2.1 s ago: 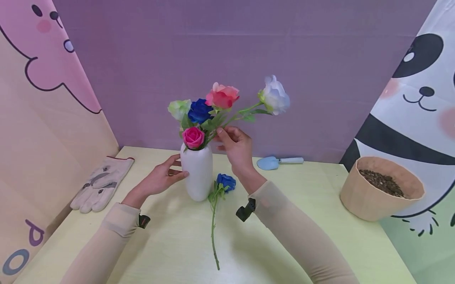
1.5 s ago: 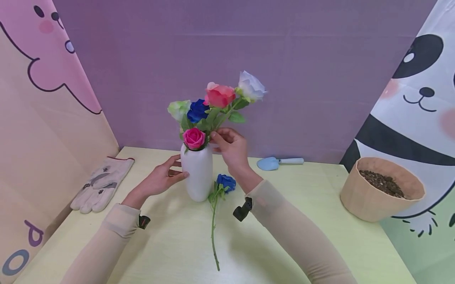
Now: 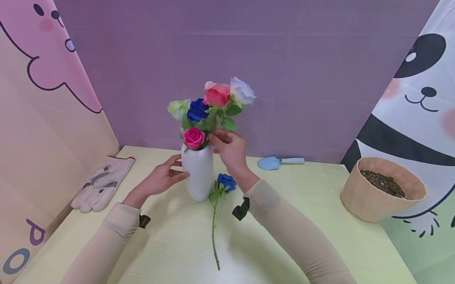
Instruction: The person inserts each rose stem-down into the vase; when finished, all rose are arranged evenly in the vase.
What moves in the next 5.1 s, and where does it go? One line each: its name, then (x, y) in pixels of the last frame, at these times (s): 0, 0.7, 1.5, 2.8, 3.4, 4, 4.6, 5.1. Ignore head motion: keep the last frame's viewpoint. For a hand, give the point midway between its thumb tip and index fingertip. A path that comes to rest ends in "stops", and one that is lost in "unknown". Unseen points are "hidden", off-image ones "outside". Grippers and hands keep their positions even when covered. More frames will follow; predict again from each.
pale blue-white rose: (241, 92) (225, 90) (233, 99) (234, 104) stops
blue rose: (225, 185) (225, 185) (225, 185) (225, 185) (224, 185) (223, 183) (227, 171) (235, 156)
right hand: (220, 135) (218, 140) (219, 144) (228, 199) (224, 210) (224, 208) (233, 194) (240, 182)

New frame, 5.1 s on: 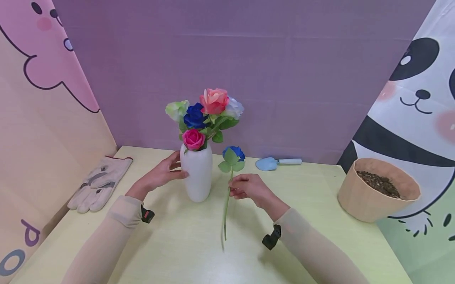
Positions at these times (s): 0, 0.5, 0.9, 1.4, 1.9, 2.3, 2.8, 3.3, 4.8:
blue rose: (233, 157) (249, 146) (268, 139) (287, 133) (301, 134) (307, 133) (306, 131) (292, 125) (262, 116)
right hand: (238, 183) (245, 172) (254, 161) (264, 150) (271, 142) (274, 136) (271, 133) (254, 135) (232, 135)

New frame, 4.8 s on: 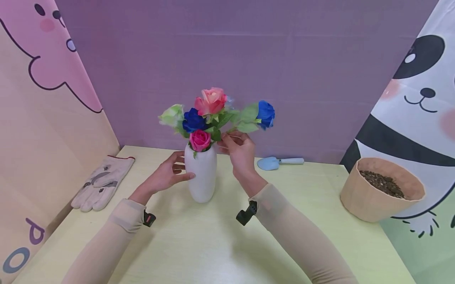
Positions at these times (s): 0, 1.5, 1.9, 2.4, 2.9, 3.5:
blue rose: (263, 115) (237, 99) (232, 97) (229, 100) stops
right hand: (234, 134) (225, 136) (224, 136) (223, 140) (222, 141) (226, 148)

